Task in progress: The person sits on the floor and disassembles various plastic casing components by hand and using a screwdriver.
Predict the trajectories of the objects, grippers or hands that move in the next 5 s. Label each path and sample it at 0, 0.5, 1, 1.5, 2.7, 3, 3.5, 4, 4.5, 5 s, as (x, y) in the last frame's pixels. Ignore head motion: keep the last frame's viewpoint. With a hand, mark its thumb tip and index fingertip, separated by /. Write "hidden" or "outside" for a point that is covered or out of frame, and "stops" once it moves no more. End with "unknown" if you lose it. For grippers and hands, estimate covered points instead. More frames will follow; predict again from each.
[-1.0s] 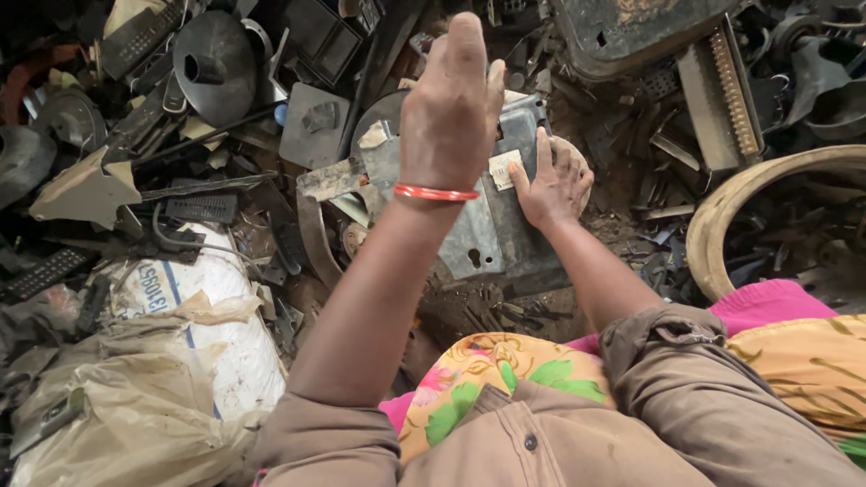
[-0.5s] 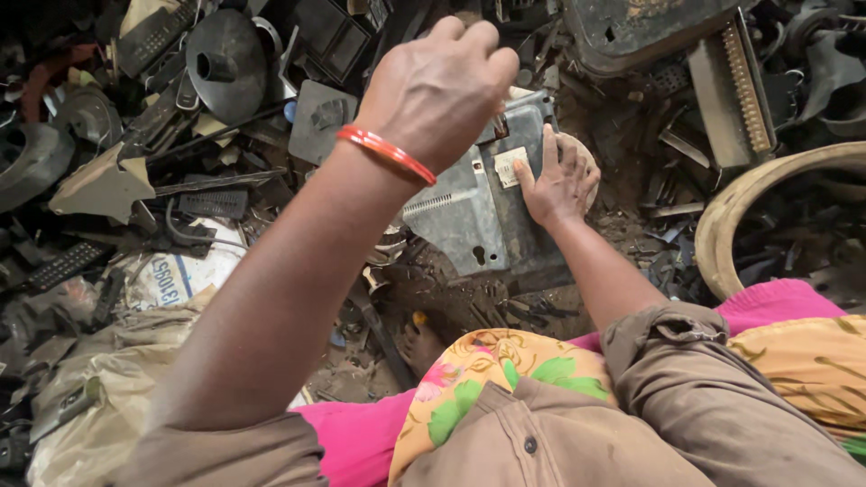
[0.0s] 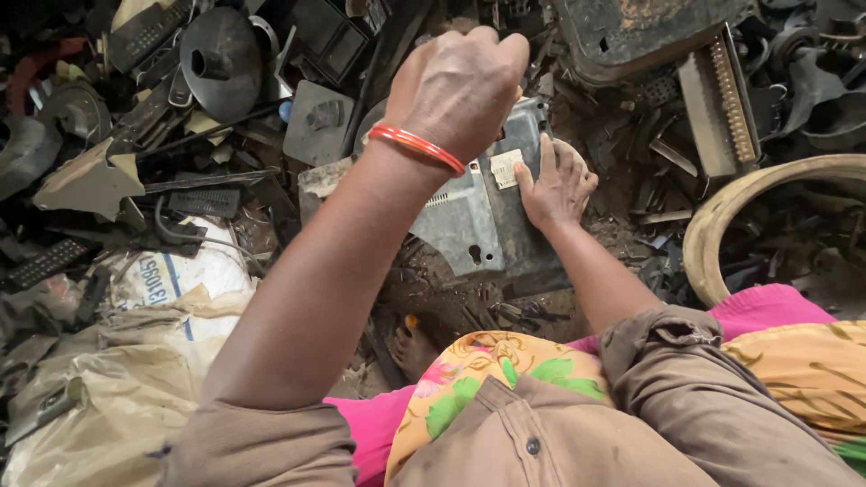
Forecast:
green-handled screwdriver: (501, 120) (499, 124) hidden hidden hidden (502, 119) (489, 119) (499, 131) (509, 88) (518, 47)
left hand: (502, 80)/(496, 69) (491, 88)/(493, 71) (492, 79)/(491, 72) (495, 78)/(497, 58) (494, 75)/(499, 69) (499, 66)/(499, 52) (464, 97)/(473, 74) (493, 78)/(493, 58) (532, 66)/(541, 3) (502, 73)/(506, 12)
right hand: (517, 169)/(547, 136) (519, 168)/(549, 136) (517, 167)/(546, 137) (517, 167)/(547, 135) (519, 165)/(550, 135) (520, 166)/(550, 135) (520, 165)/(550, 135) (511, 156)/(541, 117) (483, 103)/(487, 88) (488, 108)/(495, 105)

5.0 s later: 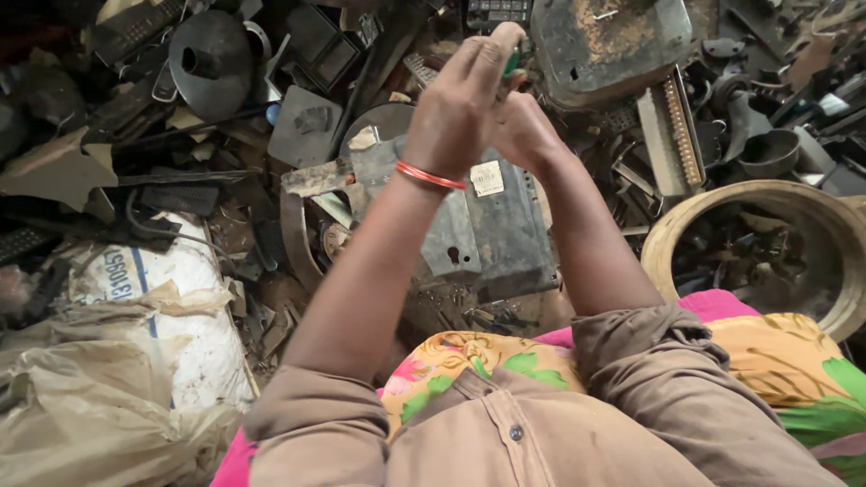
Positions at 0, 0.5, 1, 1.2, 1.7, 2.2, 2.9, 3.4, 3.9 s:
green-handled screwdriver: (511, 64) (476, 80) (479, 77) (473, 84) (473, 72) (478, 80) (476, 98) (468, 99) (465, 90)
left hand: (500, 81)/(510, 25) (499, 98)/(511, 46) (507, 74)/(492, 34) (511, 77)/(494, 40) (502, 72)/(485, 37) (487, 88)/(508, 25) (496, 104)/(514, 43) (501, 100)/(495, 50) (508, 73)/(486, 44)
right hand: (477, 120)/(483, 119) (473, 114)/(469, 114) (470, 122)/(469, 109) (470, 126)/(463, 118) (473, 121)/(462, 102) (479, 123)/(461, 119) stops

